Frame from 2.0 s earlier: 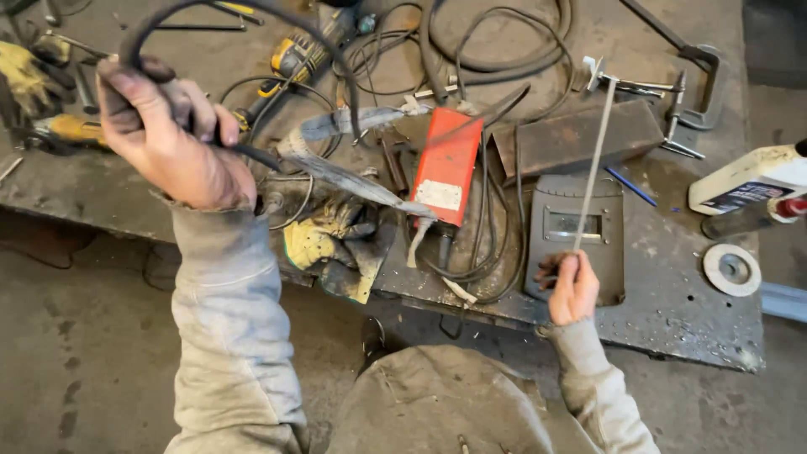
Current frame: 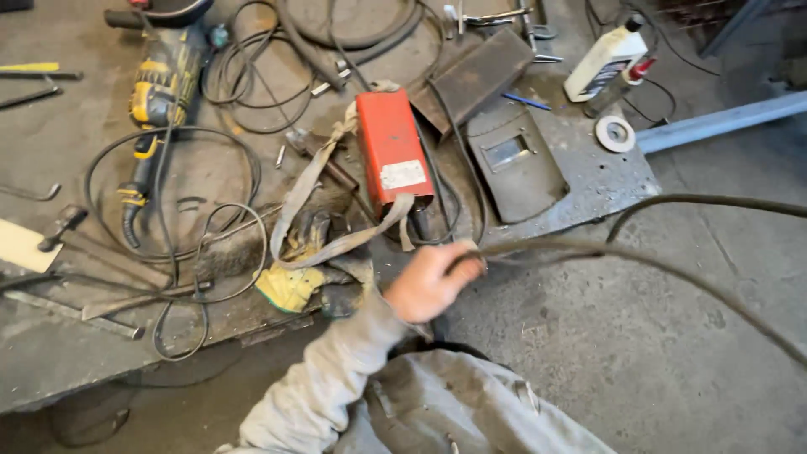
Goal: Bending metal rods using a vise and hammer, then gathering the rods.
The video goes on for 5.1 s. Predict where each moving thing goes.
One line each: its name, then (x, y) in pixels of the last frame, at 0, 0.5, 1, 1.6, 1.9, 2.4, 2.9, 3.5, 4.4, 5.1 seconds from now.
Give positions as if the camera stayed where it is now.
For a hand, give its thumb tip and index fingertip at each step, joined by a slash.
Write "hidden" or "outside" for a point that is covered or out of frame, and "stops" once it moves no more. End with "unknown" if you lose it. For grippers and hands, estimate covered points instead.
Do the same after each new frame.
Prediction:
thin grey welding rod: hidden (616, 365) (479, 277) (354, 298) (348, 292) (323, 278) (305, 292) (282, 321) hidden (383, 290)
black welder cable: (605, 250) (539, 359) (395, 360) (388, 331) (373, 323) (356, 310) (338, 323) (326, 356) (391, 290) (399, 320)
left hand: (476, 264)/(476, 262) (480, 351)/(471, 338) (445, 379)/(426, 379) (400, 329)/(386, 327) (379, 319)/(364, 312) (362, 299)/(346, 296) (346, 314)/(331, 312) (332, 341)/(321, 344) (400, 298)/(395, 289) (401, 297)/(386, 296)

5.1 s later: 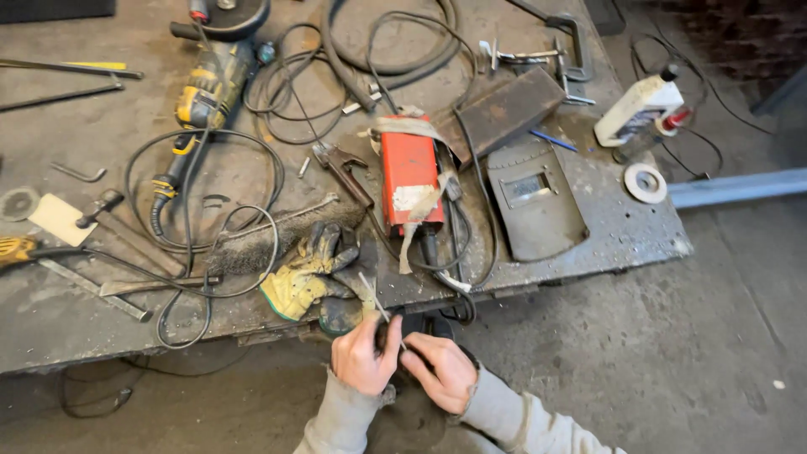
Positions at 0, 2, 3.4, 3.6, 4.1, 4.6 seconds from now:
thin grey welding rod: (382, 313) (488, 358) (362, 425) (324, 416) (312, 430) (323, 427)
black welder cable: (393, 347) (560, 404) outside (369, 450) outside outside
grey welding face shield: (536, 202) (536, 202) (549, 223) (547, 216) (547, 178) (547, 178)
left hand: (399, 323)/(385, 320) (477, 378)/(470, 366) (361, 445)/(352, 429) (325, 436)/(316, 424) outside/(296, 446) (320, 453)/(310, 446)
right hand: (407, 360)/(408, 347) outside (563, 281)/(599, 280) (562, 262)/(565, 266) (520, 247)/(532, 246) (477, 317)/(473, 309)

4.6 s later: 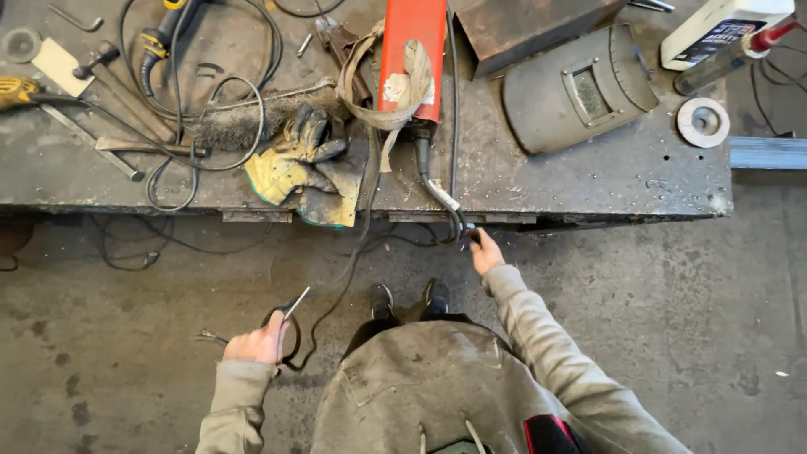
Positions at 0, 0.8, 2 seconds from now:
thin grey welding rod: (293, 306) (275, 309) (279, 313)
black welder cable: (309, 347) (294, 368) (300, 349)
left hand: (286, 328)/(278, 320) (268, 330)/(258, 325) (272, 329)/(261, 329)
right hand: (470, 241)/(468, 232) (552, 255)/(553, 258) (510, 264)/(531, 255)

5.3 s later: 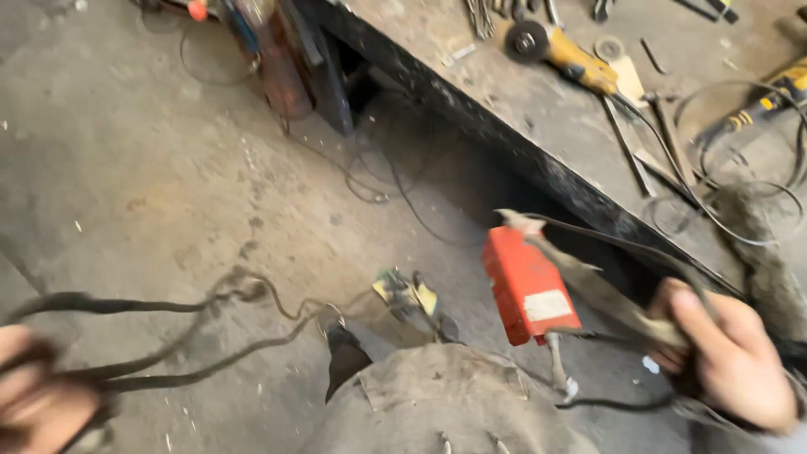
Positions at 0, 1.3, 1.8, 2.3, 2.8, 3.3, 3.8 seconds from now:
black welder cable: (202, 315) outside outside outside outside outside outside
red portable welder with strap: (530, 284) outside outside outside outside outside outside
left hand: (144, 319)/(126, 303) outside outside outside outside outside outside
right hand: (691, 295)/(668, 326) outside outside outside outside outside outside

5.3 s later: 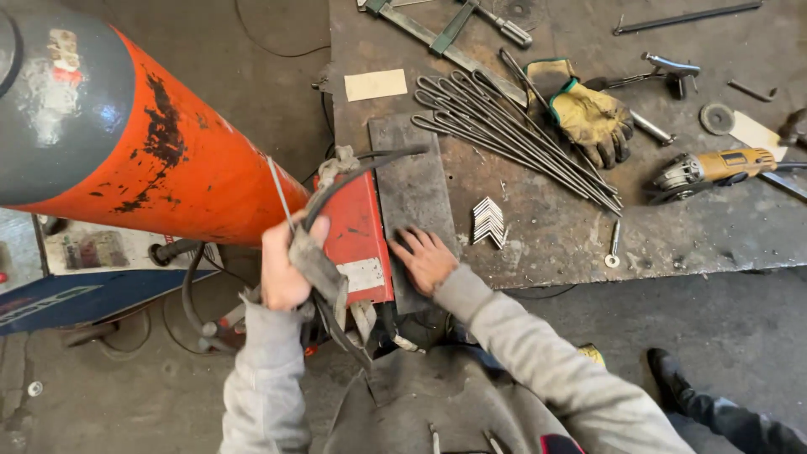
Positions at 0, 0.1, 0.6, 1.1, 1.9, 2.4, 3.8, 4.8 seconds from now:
thin grey welding rod: (281, 195) (287, 225) (297, 239) (300, 238) (305, 236) hidden (300, 239) (313, 249)
black welder cable: (359, 170) (374, 191) (389, 209) (392, 212) (387, 214) (392, 218) stops
flat rectangular steel plate: (414, 202) (416, 205) (414, 202) (422, 205) (430, 202) (436, 185) (443, 197) (440, 196)
left hand: (327, 225)/(330, 223) (328, 247)/(328, 245) (335, 257)/(334, 266) (348, 255)/(342, 270) (339, 255)/(334, 270) (344, 255)/(341, 268) (337, 258)/(332, 271) (343, 256)/(338, 268)
right hand: (415, 270)/(399, 238) (401, 267)/(389, 233) (412, 324)/(390, 243) (444, 310)/(412, 251) (423, 271)/(396, 220) (420, 295)/(398, 244) (480, 301)/(469, 245) (453, 304)/(411, 274)

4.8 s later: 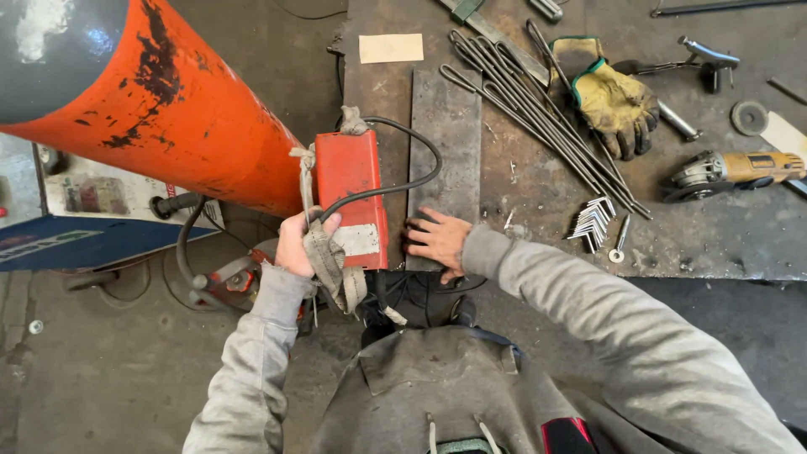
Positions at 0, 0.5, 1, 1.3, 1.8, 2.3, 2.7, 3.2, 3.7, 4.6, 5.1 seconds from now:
thin grey welding rod: (305, 208) (303, 207) (301, 207) (302, 206) (297, 199) (296, 197) (294, 197) (295, 195) (298, 194) (296, 192) (298, 210)
flat rectangular steel plate: (444, 170) (458, 176) (472, 173) (476, 192) (469, 182) (469, 182) (469, 182) (469, 182) (472, 182) (505, 176) (506, 182)
bunch of looped metal rods: (540, 116) (540, 116) (540, 116) (540, 116) (524, 105) (539, 110) (551, 105) (565, 97) (575, 97) stops
right hand: (445, 281)/(405, 246) (446, 286)/(422, 247) (491, 296)/(461, 258) (481, 306)/(454, 266) (519, 172)/(542, 137) (546, 137)/(579, 101) (568, 135)/(581, 110) (589, 135)/(612, 121) (439, 184)/(430, 160) (476, 180)/(463, 153) (482, 172)/(472, 152)

